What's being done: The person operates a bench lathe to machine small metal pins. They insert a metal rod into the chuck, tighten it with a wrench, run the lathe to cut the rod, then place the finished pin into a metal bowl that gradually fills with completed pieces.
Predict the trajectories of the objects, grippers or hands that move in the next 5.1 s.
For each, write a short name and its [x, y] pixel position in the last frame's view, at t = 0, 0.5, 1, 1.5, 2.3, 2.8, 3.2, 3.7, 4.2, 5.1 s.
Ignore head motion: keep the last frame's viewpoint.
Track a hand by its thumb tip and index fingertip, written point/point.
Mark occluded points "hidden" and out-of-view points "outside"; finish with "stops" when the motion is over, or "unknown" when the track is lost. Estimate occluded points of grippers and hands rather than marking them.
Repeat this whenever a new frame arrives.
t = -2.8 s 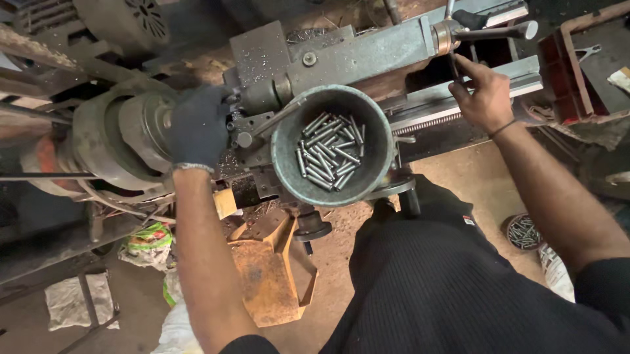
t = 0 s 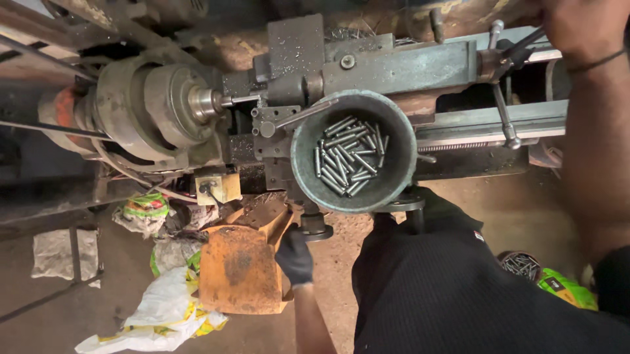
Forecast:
spoked tailstock handwheel: hidden [494, 66] [490, 66] [482, 71] [483, 72] [481, 71] [481, 69] [485, 67] stops
tool post with lever: [275, 130] [272, 133] [271, 132] [271, 132] [271, 132] [271, 132] [271, 132] [267, 132] [272, 129] [263, 136]
left hand: [298, 226]/[295, 222] [300, 229]/[287, 227] [335, 173]/[331, 157] [355, 152]/[349, 140] [240, 104]/[250, 93] [238, 103]/[246, 89] [276, 212]/[285, 208] [325, 238]/[322, 244] [318, 233]/[302, 230] [287, 232]/[283, 239]

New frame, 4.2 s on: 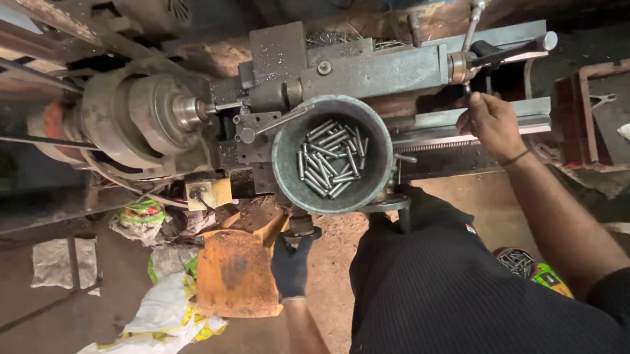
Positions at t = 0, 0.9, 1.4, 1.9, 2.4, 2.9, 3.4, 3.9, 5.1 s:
left hand: [308, 235]/[294, 232] [279, 235]/[276, 242] [335, 157]/[332, 135] [334, 148]/[335, 133] [224, 113]/[235, 104] [226, 115]/[235, 104] [256, 204]/[254, 204] [324, 235]/[319, 238] [282, 230]/[270, 234]
right hand: [474, 95]/[459, 108] [456, 41]/[469, 45] [470, 56]/[471, 36] [457, 67]/[454, 43] [455, 75]/[456, 51] [554, 68]/[520, 101] [461, 108]/[456, 130] [464, 109]/[457, 125] [450, 45]/[476, 35]

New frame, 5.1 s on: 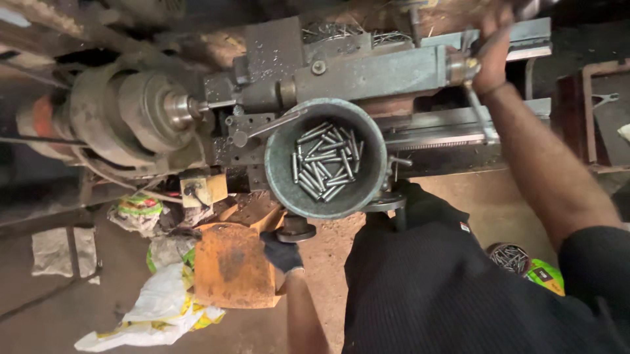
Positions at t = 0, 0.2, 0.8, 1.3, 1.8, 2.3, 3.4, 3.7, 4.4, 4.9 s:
spoked tailstock handwheel: [469, 67] [466, 68] [458, 70] [457, 72] [455, 75] [453, 73] [466, 67] stops
left hand: [278, 226]/[266, 230] [248, 225]/[244, 221] [314, 137]/[312, 135] [212, 98]/[217, 85] [212, 109]/[225, 101] [210, 139]/[204, 127] [301, 232]/[278, 223] [299, 234]/[273, 230] [278, 226]/[269, 225] [317, 157]/[315, 153]
right hand: [451, 42]/[478, 32] [498, 8]/outside [476, 67]/[491, 33] [454, 76]/[456, 55] [461, 87]/[462, 92] [449, 106]/[445, 116] [452, 117]/[455, 127] [453, 119]/[457, 127] [461, 44]/[478, 19] [484, 48]/[499, 19]

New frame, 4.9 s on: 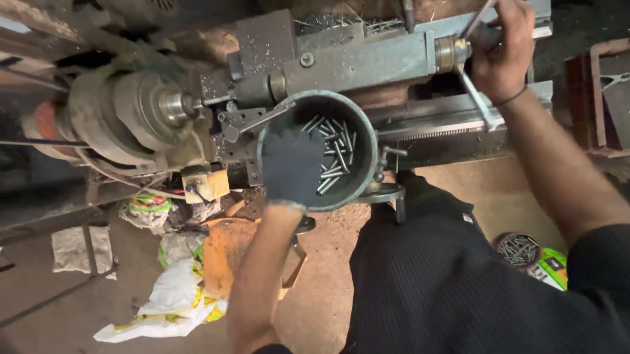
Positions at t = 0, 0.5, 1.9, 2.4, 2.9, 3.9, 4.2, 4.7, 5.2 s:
spoked tailstock handwheel: [460, 53] [457, 58] [462, 52] [467, 51] [470, 49] [469, 51] [458, 52] [454, 55] [449, 61]
left hand: [311, 150]/[310, 146] [237, 123]/[236, 109] [279, 219]/[288, 229] [307, 225]/[306, 228] [314, 228]/[279, 224] [267, 217]/[262, 219] [312, 164]/[310, 158] [335, 171]/[330, 167] [277, 143]/[268, 120]
right hand: [480, 31]/outside [453, 63]/[456, 30] [465, 86]/[455, 109] [468, 84]/[457, 108] [470, 83]/[459, 107] outside [468, 54]/[460, 28] [457, 66]/[452, 46] [447, 88]/[450, 74]

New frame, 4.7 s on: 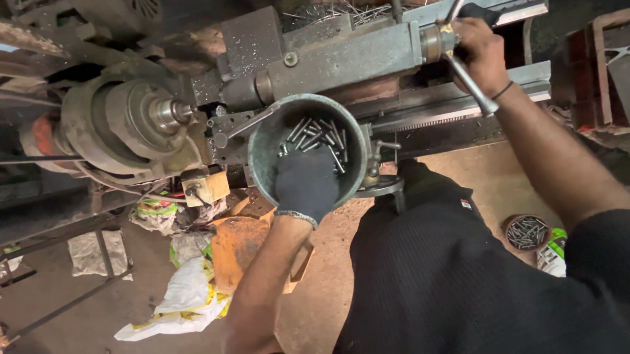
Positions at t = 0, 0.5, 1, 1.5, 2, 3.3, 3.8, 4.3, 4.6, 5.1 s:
small steel pin: hidden [256, 133] [236, 122] [220, 112] [206, 105] [206, 105] [206, 105] [206, 105] hidden hidden
left hand: [330, 169]/[325, 164] [267, 146]/[256, 124] [204, 106]/[210, 95] [204, 109]/[214, 100] [214, 174]/[207, 170] [315, 220]/[286, 218] [311, 229]/[301, 220] [264, 209]/[258, 211] [325, 138]/[326, 135] [193, 185]/[173, 166]
right hand: [450, 52]/[443, 32] [441, 76]/[444, 61] [435, 67]/[442, 59] [552, 50]/[506, 92] [450, 61]/[440, 78] [463, 66]/[450, 80] [437, 76]/[459, 87] outside [453, 31]/outside [445, 57]/[444, 44]

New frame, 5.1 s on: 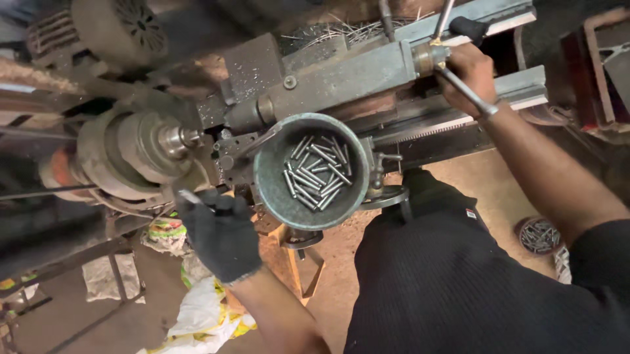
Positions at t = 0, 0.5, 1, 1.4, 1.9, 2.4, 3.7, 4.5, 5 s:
small steel pin: [191, 198] [217, 124] [216, 127] [211, 129] [211, 129] [211, 129] [211, 129] hidden hidden
small steel pin: hidden hidden hidden hidden hidden hidden hidden [323, 171] [228, 170]
left hand: [203, 207]/[183, 189] [207, 128]/[209, 118] [208, 133]/[214, 123] [206, 166]/[197, 155] [299, 235]/[308, 239] [301, 245]/[292, 224] [258, 242]/[250, 241] [320, 175]/[318, 167] [217, 177]/[210, 158]
right hand: [439, 69]/[438, 57] [440, 68]/[439, 58] [513, 65]/[493, 97] [438, 87]/[435, 103] [447, 90]/[447, 114] [449, 89]/[447, 111] unknown

